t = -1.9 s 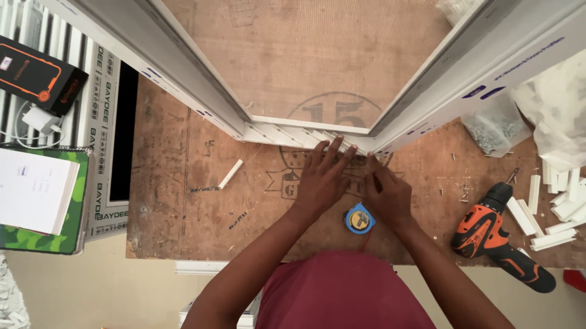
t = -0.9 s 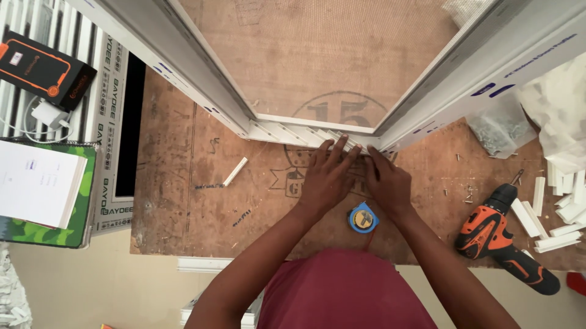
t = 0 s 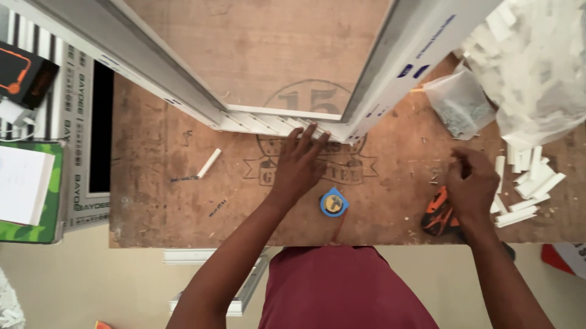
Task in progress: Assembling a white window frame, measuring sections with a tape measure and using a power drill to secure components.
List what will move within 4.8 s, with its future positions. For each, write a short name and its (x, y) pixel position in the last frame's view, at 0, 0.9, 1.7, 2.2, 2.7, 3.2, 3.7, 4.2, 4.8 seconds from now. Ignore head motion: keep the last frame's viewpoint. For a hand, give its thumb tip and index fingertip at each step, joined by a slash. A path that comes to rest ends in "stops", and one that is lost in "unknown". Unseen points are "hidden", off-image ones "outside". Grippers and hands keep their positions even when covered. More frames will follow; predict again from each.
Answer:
white window frame with mesh: (279, 59) (288, 63) (286, 55) (283, 66) (277, 39) (282, 50) (282, 55) (287, 47) (287, 47)
orange and black cordless drill: (443, 215) (443, 215) (443, 215) (449, 213) (419, 225) (351, 181) (311, 135) (319, 122) (330, 113)
left hand: (323, 165)/(327, 133) (328, 163)/(332, 132) (328, 162)/(331, 131) (324, 162)/(329, 132) (320, 164)/(325, 133) (317, 162)/(322, 133) (318, 163)/(315, 130) stops
right hand: (454, 161)/(454, 151) (502, 146)/(498, 142) (501, 154)/(483, 140) (448, 245)/(460, 187) (428, 250)/(435, 197) (357, 208)/(386, 185) (330, 158)/(360, 146) (331, 154)/(362, 150) (338, 148)/(364, 140)

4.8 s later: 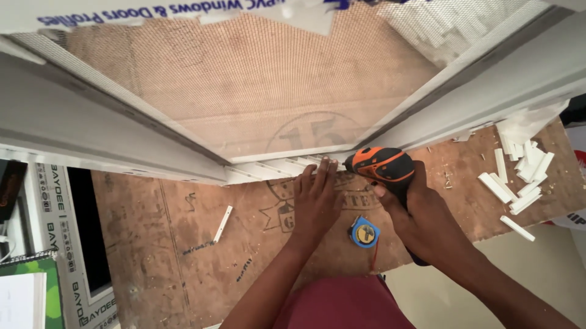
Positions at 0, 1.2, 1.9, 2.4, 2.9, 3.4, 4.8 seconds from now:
white window frame with mesh: (284, 82) (275, 86) (271, 89) (259, 105) (262, 107) (280, 97) (266, 96)
orange and black cordless drill: (386, 169) (371, 165) (371, 168) (373, 163) (371, 165) (432, 202) (429, 238)
left hand: (342, 195)/(333, 161) (339, 195)/(332, 163) (340, 194)/(331, 165) (336, 192)/(330, 165) (335, 191)/(330, 164) (336, 186)/(335, 163) (382, 199)/(381, 192)
right hand: (379, 189)/(401, 173) (364, 183)/(391, 166) (362, 186)/(388, 164) (358, 184)/(386, 159) (361, 188)/(384, 162) (433, 227)/(454, 209) (453, 265)/(457, 231)

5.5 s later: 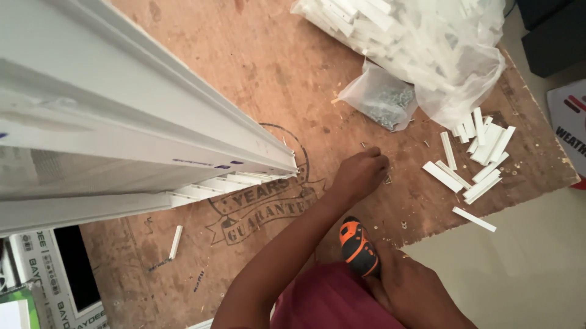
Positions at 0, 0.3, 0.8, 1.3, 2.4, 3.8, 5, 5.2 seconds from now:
white window frame with mesh: (128, 151) (128, 151) (128, 151) (128, 151) (128, 151) (95, 172) (45, 209) (35, 214)
orange and black cordless drill: (359, 247) (365, 245) (286, 232) (255, 225) (217, 186) (208, 183) stops
left hand: (384, 169)/(384, 166) (364, 185)/(368, 179) (254, 218)/(250, 201) (241, 218)/(236, 207) (227, 189)/(218, 178) (223, 192)/(214, 180) stops
right hand: (366, 279)/(377, 247) (363, 272)/(379, 244) (284, 259)/(291, 230) (251, 253)/(266, 225) (213, 208)/(231, 178) (205, 202)/(227, 172) (210, 202)/(231, 167) (209, 204)/(228, 173)

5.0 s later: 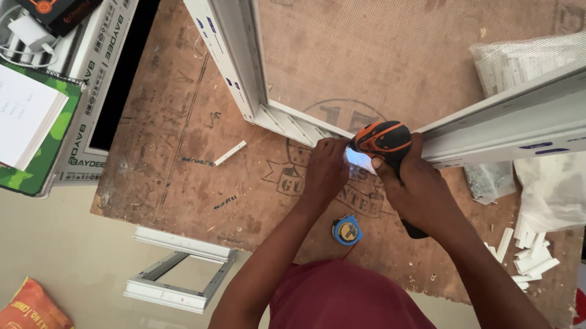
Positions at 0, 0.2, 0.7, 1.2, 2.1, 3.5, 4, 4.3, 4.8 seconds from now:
white window frame with mesh: (366, 78) (370, 77) (374, 84) (392, 96) (579, 95) (579, 95) (384, 93) (340, 92) (300, 92)
orange and black cordless drill: (385, 146) (385, 148) (380, 153) (424, 209) (421, 248) (418, 255) (414, 257) (410, 256) (428, 263)
left hand: (343, 155)/(346, 141) (343, 155)/(348, 139) (343, 156)/(349, 141) (347, 158)/(351, 145) (360, 173)/(365, 162) unknown
right hand: (376, 160)/(405, 143) (376, 162)/(401, 146) (376, 166)/(402, 147) (414, 229)/(442, 211) (425, 275)/(434, 243) (411, 280)/(429, 239) (404, 269)/(426, 246) (400, 270)/(422, 245) (361, 263)/(358, 232)

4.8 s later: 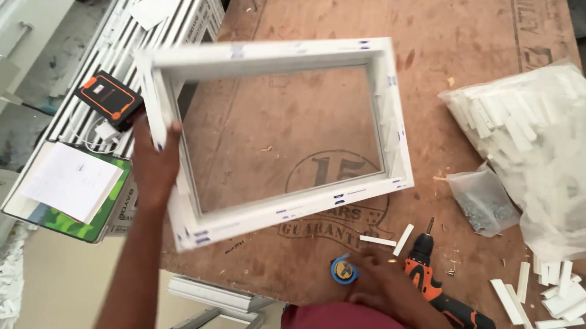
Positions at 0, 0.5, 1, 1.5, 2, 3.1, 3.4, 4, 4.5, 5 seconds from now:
white window frame with mesh: (279, 139) (305, 150) (330, 130) (351, 153) stops
blue tape measure: (343, 270) (352, 269) (392, 258) (353, 265) (336, 243) (298, 198) (299, 195) (312, 137) (334, 37) (331, 41)
left hand: (179, 122)/(151, 108) (234, 192)/(215, 207) (303, 206)/(281, 208) (365, 256)/(371, 252) (357, 244)/(342, 223) (306, 195)/(307, 192) (303, 194)/(306, 191) (316, 136)/(321, 132) (334, 33)/(339, 32) (332, 39)/(337, 37)
right hand: (361, 287)/(355, 256) (350, 289)/(338, 262) (382, 268)/(398, 244) (366, 279)/(371, 254) (353, 261)/(353, 254) (420, 221)/(422, 216) (418, 217)/(421, 213) (430, 148)/(435, 150) (432, 46)/(433, 44) (429, 46)/(431, 44)

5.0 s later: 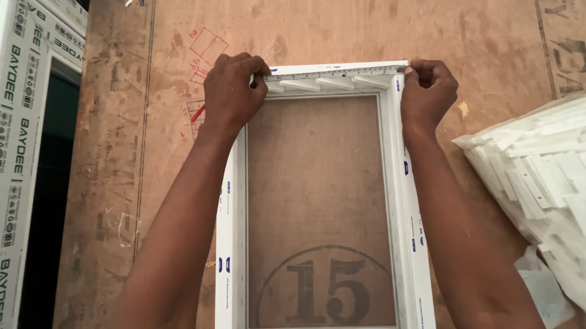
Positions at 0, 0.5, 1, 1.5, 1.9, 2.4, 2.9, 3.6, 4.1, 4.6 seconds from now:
blue tape measure: (255, 80) (255, 76) (252, 78) (252, 81) (250, 83) (250, 89) (271, 325) outside outside outside
left hand: (257, 77)/(263, 74) (255, 73)/(263, 71) (254, 73)/(264, 70) (255, 77)/(263, 74) (254, 78)/(262, 76) (252, 87)/(258, 84) (275, 325)/(280, 315) outside outside outside
right hand: (410, 68)/(412, 65) (411, 70)/(411, 68) (411, 72)/(411, 70) (409, 74)/(410, 71) (406, 77)/(406, 74) (411, 79)/(409, 74) (448, 322)/(452, 316) outside outside outside

